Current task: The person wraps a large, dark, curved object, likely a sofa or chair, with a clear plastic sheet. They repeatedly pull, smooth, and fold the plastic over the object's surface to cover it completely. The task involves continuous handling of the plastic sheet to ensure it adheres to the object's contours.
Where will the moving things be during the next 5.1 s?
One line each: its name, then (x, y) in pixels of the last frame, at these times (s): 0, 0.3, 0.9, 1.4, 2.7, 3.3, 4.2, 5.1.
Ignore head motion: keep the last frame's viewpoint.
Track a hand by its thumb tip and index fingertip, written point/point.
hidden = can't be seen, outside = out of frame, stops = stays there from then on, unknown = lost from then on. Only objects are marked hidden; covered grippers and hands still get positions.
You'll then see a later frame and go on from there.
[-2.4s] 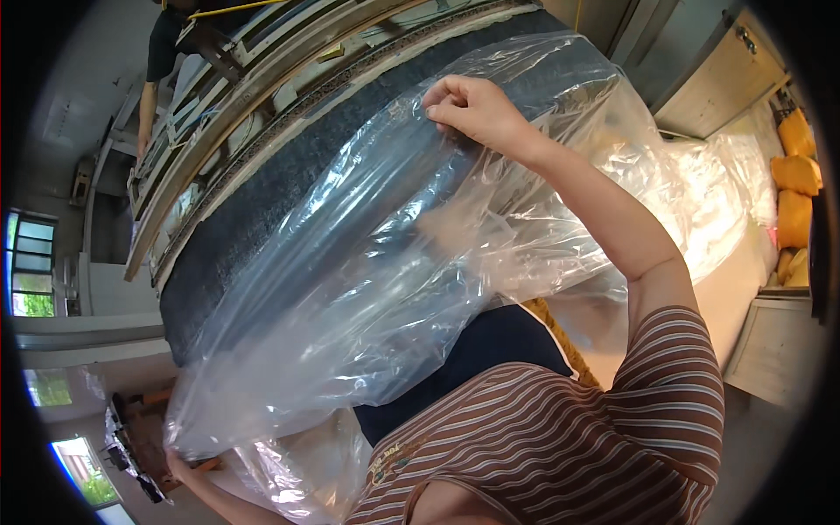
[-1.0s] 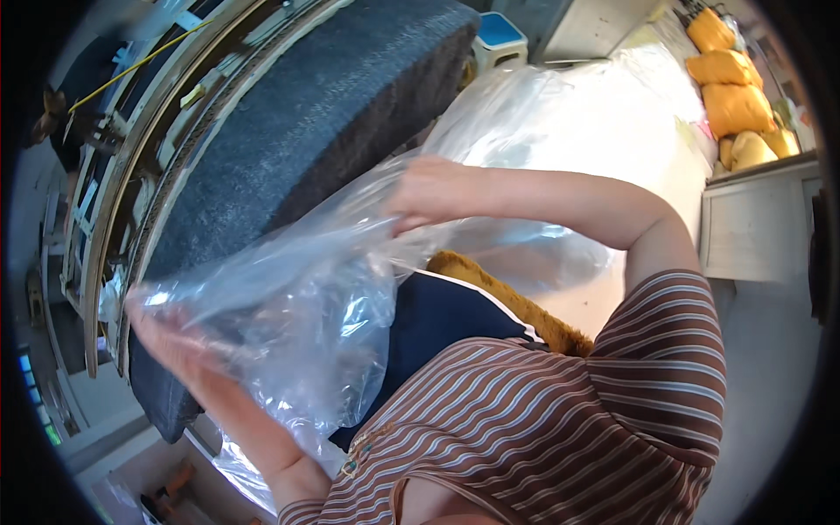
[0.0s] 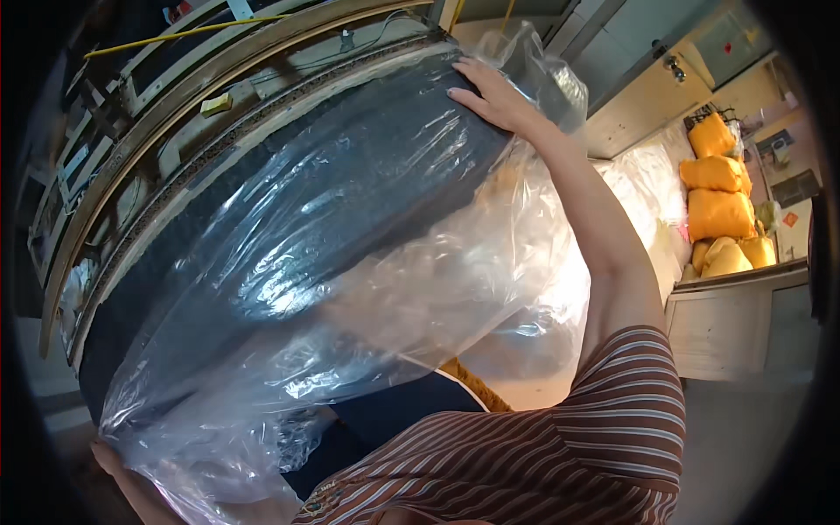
large clear plastic sheet: (341, 276) (290, 300) (282, 326) (241, 404) (254, 347) (246, 367) (325, 370) (311, 334)
left hand: (97, 433)/(93, 434) (92, 401)/(98, 401) (74, 393)/(74, 393) (74, 400)/(75, 397) (78, 405)/(79, 399) (76, 402)/(78, 395) (79, 369)/(82, 366) (88, 422)/(89, 425)
right hand: (455, 88)/(458, 61) (477, 68)/(482, 50) (357, 426)/(348, 415) (297, 420)/(307, 417) (303, 393)/(296, 380) (396, 228)/(380, 214) unknown

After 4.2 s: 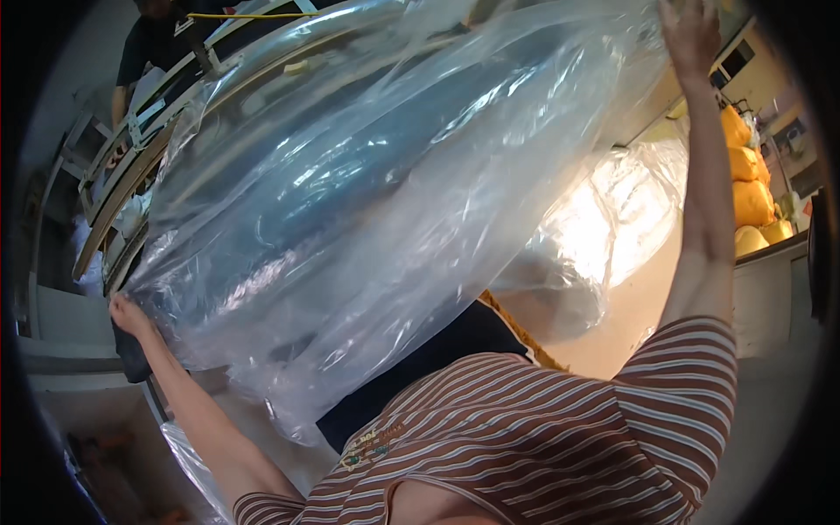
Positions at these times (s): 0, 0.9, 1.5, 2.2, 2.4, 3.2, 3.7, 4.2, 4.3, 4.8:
large clear plastic sheet: (387, 210) (363, 249) (357, 255) (304, 240) (306, 268) (280, 252) (264, 258) (339, 241) (361, 235) (378, 217)
left hand: (117, 293)/(121, 293) (111, 353)/(110, 359) (96, 381)/(98, 380) (86, 388)/(86, 380) (112, 300)/(114, 301) (101, 294)/(105, 288) (91, 295)/(99, 293) (80, 345)/(74, 342) (144, 235)/(141, 228) (296, 145)/(292, 151)
right hand: (660, 3)/outside (460, 84)/(469, 71) (432, 80)/(439, 78) outside (462, 30)/(462, 29) (463, 22)/(471, 26) (479, 17)/(473, 23) (446, 108)/(440, 87) (469, 110)/(462, 88) (459, 67)/(460, 53)

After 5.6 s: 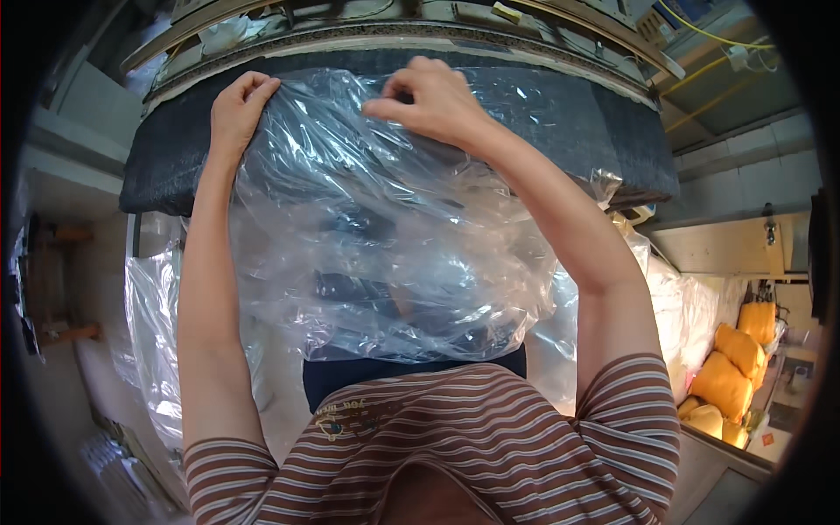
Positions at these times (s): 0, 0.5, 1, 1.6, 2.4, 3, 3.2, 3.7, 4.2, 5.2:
large clear plastic sheet: (400, 217) (420, 234) (513, 211) (523, 194) (455, 189) (463, 232) (452, 221) (430, 185) (423, 165) (455, 228)
left hand: (274, 85)/(268, 89) (269, 81)/(268, 86) (262, 80)/(262, 86) (258, 89)/(256, 97) (223, 138)/(222, 141) (226, 321)/(222, 318) (198, 280)/(197, 274) (225, 64)/(228, 65) (232, 54)/(220, 69) (221, 137)/(223, 112)
right hand: (375, 107)/(397, 98) (564, 194)/(577, 213) (720, 207)/(694, 180) (732, 135)/(742, 111) (549, 68)/(558, 68) (512, 77)/(520, 76) (527, 49)/(526, 46) (561, 52)/(565, 55) (580, 55)/(595, 62) (559, 157)/(536, 167)

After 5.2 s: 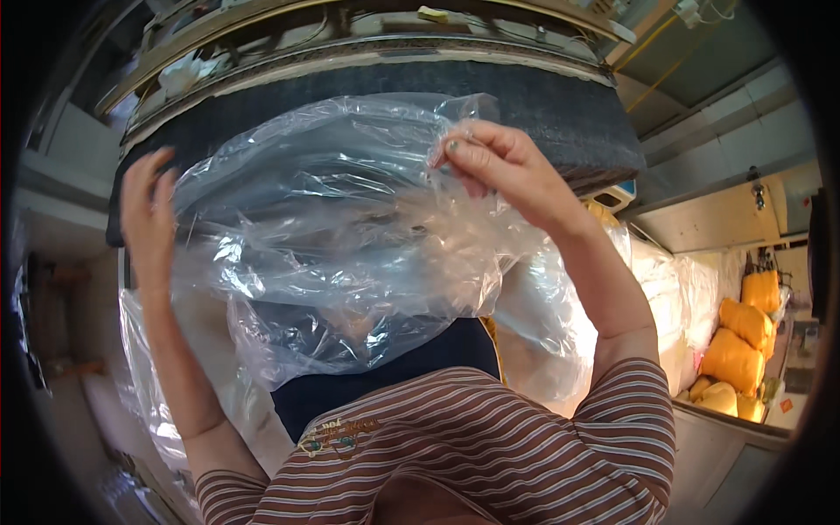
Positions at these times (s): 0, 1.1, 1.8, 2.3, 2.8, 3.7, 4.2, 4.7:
large clear plastic sheet: (354, 236) (374, 294) (435, 189) (442, 182) (398, 190) (291, 211) (238, 224) (256, 210)
right hand: (454, 146)/(437, 162) (551, 169)/(535, 160) (622, 115)/(626, 102) (628, 96)/(632, 94) (601, 99)/(608, 94) (188, 253)/(185, 246) (170, 157)/(174, 162) (574, 138)/(564, 97)

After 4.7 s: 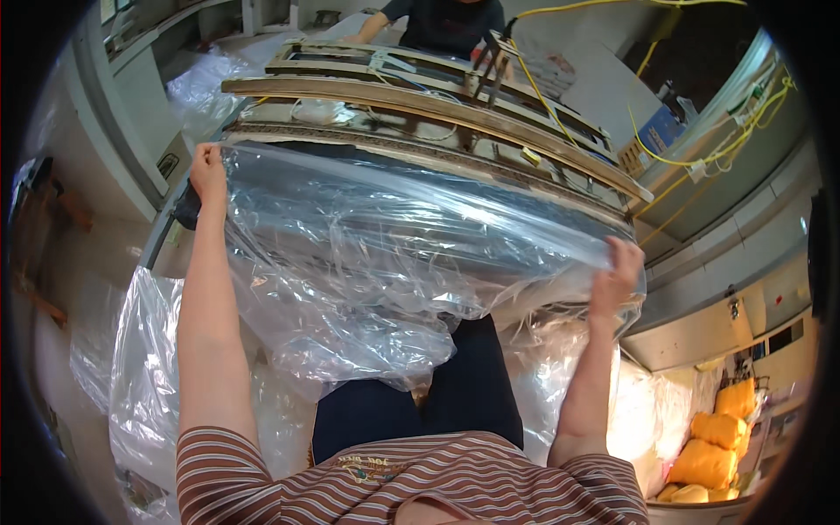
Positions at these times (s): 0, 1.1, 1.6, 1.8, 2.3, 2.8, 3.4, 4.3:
large clear plastic sheet: (394, 262) (491, 282) (460, 298) (462, 298) (461, 309) (403, 269) (402, 245) (464, 272)
left hand: (218, 145)/(217, 148) (172, 181)/(165, 180) (89, 194)/(90, 193) (65, 230)/(64, 221) (84, 253)/(87, 249) (221, 139)/(221, 142) (253, 120)/(247, 124) (128, 152)/(122, 156)
right hand: (614, 269)/(616, 243) (632, 248)/(639, 244) (577, 260)/(584, 243) (577, 255)/(583, 245) (579, 229)/(581, 227) (629, 215)/(629, 216) (626, 211)/(630, 219) (604, 243)/(611, 241)

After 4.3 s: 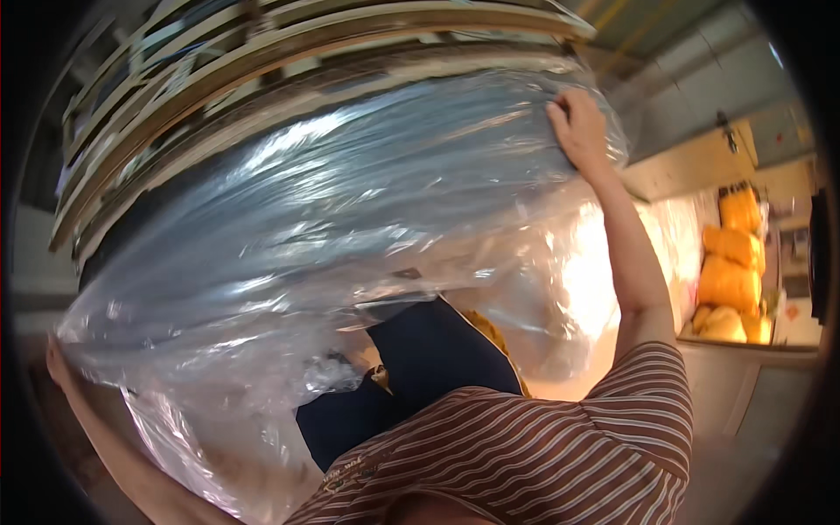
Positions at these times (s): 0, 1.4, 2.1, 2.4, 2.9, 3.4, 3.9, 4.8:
large clear plastic sheet: (354, 236) (357, 271) (322, 226) (324, 223) (327, 231) (326, 235) (321, 229) (282, 272)
left hand: (47, 338)/(48, 340) (205, 455)/(203, 449) (98, 239)/(100, 236) (102, 203)/(103, 204) (96, 213)/(98, 226) (117, 336)/(107, 329) (254, 348)/(263, 351) (307, 405)/(278, 375)
right hand: (549, 104)/(558, 98) (489, 94)/(496, 80) (503, 46)/(505, 46) (499, 44)/(509, 42) (526, 41)/(530, 49) (536, 96)/(535, 84) (530, 110)/(532, 100) (313, 353)/(281, 321)

